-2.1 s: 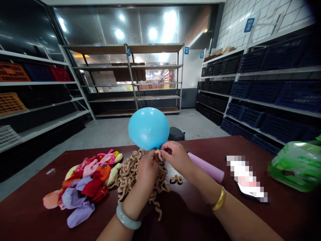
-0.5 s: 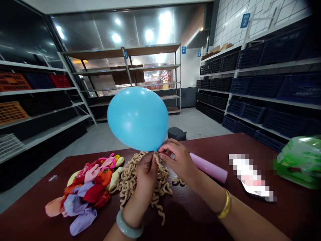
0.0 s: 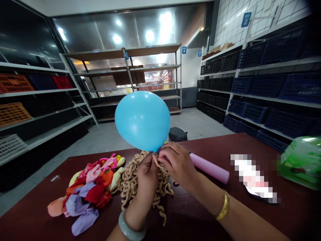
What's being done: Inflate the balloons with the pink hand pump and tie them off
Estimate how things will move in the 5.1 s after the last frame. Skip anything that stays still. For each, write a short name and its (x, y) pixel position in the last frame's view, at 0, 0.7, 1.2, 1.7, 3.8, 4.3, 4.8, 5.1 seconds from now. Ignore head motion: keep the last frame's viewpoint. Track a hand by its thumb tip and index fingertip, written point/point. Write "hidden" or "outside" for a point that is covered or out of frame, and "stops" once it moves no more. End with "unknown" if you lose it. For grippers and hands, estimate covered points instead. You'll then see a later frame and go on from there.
blue balloon: (142, 121) (146, 113) (145, 117) (142, 129) hidden hidden (148, 143) (148, 143)
orange balloon: (105, 177) (105, 177) (105, 177) (105, 177) hidden (104, 159) (133, 137) (142, 145)
tan curly balloon tie: (156, 159) (158, 155) (161, 154) (174, 152) hidden hidden hidden hidden
left hand: (159, 156)/(160, 164) (158, 154)/(160, 162) (160, 155)/(162, 162) (168, 156)/(168, 165) (158, 172)/(164, 166) (150, 171)/(158, 169) (138, 151)/(130, 147) (149, 148)/(150, 147)
right hand: (160, 157)/(160, 159) (162, 150)/(164, 152) (162, 149)/(163, 151) (170, 141)/(171, 147) unknown

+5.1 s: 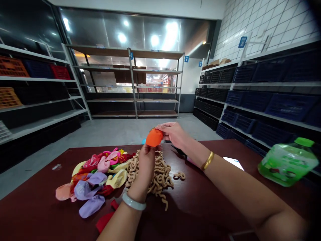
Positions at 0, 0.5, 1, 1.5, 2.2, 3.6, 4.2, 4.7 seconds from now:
orange balloon: (154, 137) (162, 146) (146, 143) (141, 143) (149, 146) (127, 135) (145, 137) (144, 147)
pink hand pump: (184, 154) (184, 154) (188, 151) (177, 157) (180, 157) (180, 159) (181, 158) (179, 159)
left hand: (157, 142)/(156, 141) (165, 145)/(167, 143) (145, 140)/(148, 138) (143, 140)/(146, 138) (157, 143)/(157, 141) (146, 139)/(146, 141) (162, 144)/(162, 143) (159, 143)/(160, 146)
right hand: (157, 126)/(157, 127) (176, 133)/(176, 133) (187, 158)/(188, 150) (175, 163)/(178, 157) (176, 164)/(179, 156) (177, 167)/(178, 159) (176, 167)/(175, 156) (174, 168)/(176, 160)

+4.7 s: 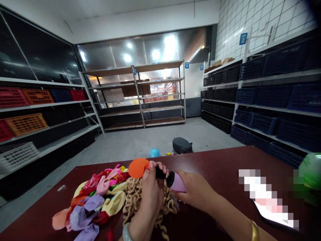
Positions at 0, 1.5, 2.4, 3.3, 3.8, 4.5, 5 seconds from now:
orange balloon: (138, 168) (93, 157) (124, 157) (132, 162) (112, 156) (137, 155) (118, 160)
pink hand pump: (178, 182) (177, 188) (176, 185) (178, 184) (184, 180) (180, 180) (184, 179)
left hand: (154, 162)/(156, 166) (123, 155)/(120, 162) (148, 158)/(147, 165) (159, 163)/(160, 170) (127, 157)/(130, 162) (151, 158)/(152, 165) (140, 156)/(141, 162)
right hand: (175, 191)/(177, 180) (175, 205)/(175, 188) (173, 195)/(177, 185) (174, 193)/(179, 183) (178, 188)/(185, 173) (175, 189)/(179, 172) (179, 187)/(186, 174)

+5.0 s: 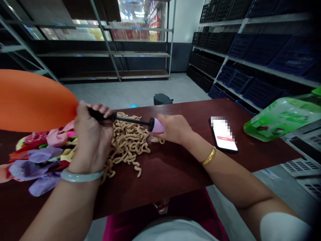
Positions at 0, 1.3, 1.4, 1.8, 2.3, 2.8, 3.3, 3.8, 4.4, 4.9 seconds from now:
orange balloon: (34, 100) (74, 106) (77, 103) outside (84, 93) outside (60, 88) outside (68, 100) outside
pink hand pump: (157, 126) (153, 130) (152, 130) (152, 127) (157, 123) (158, 117) (146, 118) (156, 115) (151, 123) (158, 116)
left hand: (90, 100)/(92, 107) (124, 109)/(124, 117) (128, 111)/(127, 117) (85, 97)/(83, 107) (130, 102)/(131, 111) (68, 82)/(75, 95) (115, 99)/(119, 107) (71, 94)/(76, 104) (123, 106)/(126, 114) (68, 93)/(75, 104)
right hand: (152, 134)/(160, 122) (150, 138)/(154, 129) (149, 138)/(153, 130) (148, 136)/(154, 127) (153, 131)/(156, 123) (157, 125)/(158, 115) (144, 127)/(148, 119) (156, 125)/(157, 115) (149, 131)/(152, 121) (158, 124)/(159, 114)

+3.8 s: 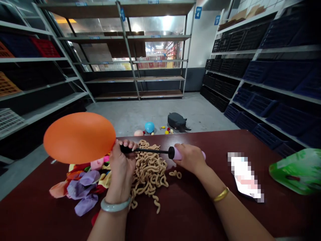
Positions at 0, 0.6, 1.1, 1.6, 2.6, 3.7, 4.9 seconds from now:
orange balloon: (80, 137) (119, 144) (74, 147) (121, 143) (114, 150) (117, 145) (113, 143)
pink hand pump: (177, 153) (172, 160) (178, 155) (174, 160) (172, 160) stops
left hand: (121, 139)/(122, 145) (153, 148)/(154, 153) (120, 140)/(122, 146) (153, 147)/(154, 152) stops
right hand: (175, 159)/(176, 149) (169, 164)/(171, 155) (176, 158)/(178, 148) (171, 163)/(173, 156) (170, 164)/(171, 155) (170, 165)/(172, 157) (168, 167)/(171, 158)

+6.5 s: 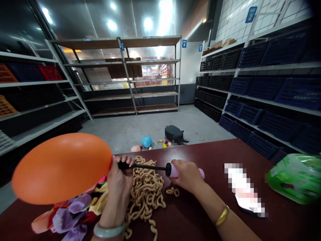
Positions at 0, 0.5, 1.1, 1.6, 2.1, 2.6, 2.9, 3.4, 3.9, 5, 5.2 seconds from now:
orange balloon: (63, 168) (107, 161) (56, 172) (103, 166) (40, 176) (93, 170) (97, 170) (46, 182) (92, 181) (85, 172) (89, 181)
pink hand pump: (174, 171) (169, 175) (173, 171) (168, 177) (171, 172) (170, 175) (168, 176) (174, 171) (169, 178) stops
left hand: (117, 155)/(119, 162) (150, 161)/(150, 167) (116, 156)/(118, 164) (149, 164)/(149, 169) (109, 157)/(110, 164) (143, 162)/(144, 167) (146, 163)/(148, 168) (112, 157)/(115, 164) (148, 165)/(147, 169) (139, 162)/(139, 167) (149, 164)/(149, 168)
right hand: (172, 176)/(173, 168) (166, 181)/(168, 173) (171, 178)/(172, 169) (165, 184)/(168, 174) (168, 178)/(171, 168) (167, 182)/(169, 171) (165, 183)/(167, 174) (171, 176)/(173, 167) (168, 185)/(169, 174) (168, 181)/(169, 171) (166, 184)/(168, 173)

